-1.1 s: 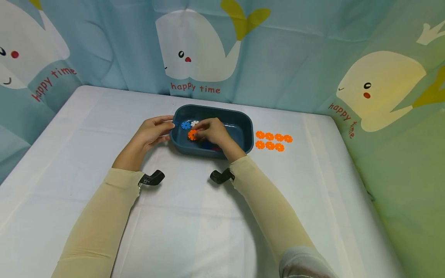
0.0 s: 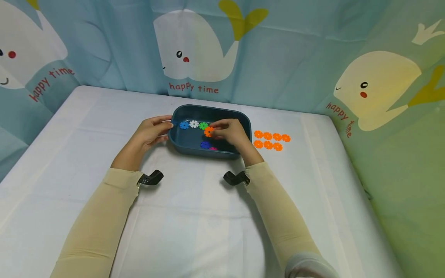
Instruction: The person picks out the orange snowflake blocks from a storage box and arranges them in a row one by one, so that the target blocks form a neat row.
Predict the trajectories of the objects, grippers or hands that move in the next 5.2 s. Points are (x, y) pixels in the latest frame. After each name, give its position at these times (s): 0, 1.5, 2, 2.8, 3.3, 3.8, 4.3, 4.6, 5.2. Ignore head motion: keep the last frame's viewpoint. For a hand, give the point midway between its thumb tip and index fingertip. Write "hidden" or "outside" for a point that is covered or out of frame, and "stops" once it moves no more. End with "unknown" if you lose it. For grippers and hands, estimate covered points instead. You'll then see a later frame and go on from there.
orange snowflake block: (209, 132) (232, 131) (244, 131) (271, 133) (279, 136) (284, 140) (290, 142) (291, 143) (288, 146)
right hand: (219, 130) (243, 129) (256, 129) (283, 132) (291, 135) (294, 139) (301, 142) stops

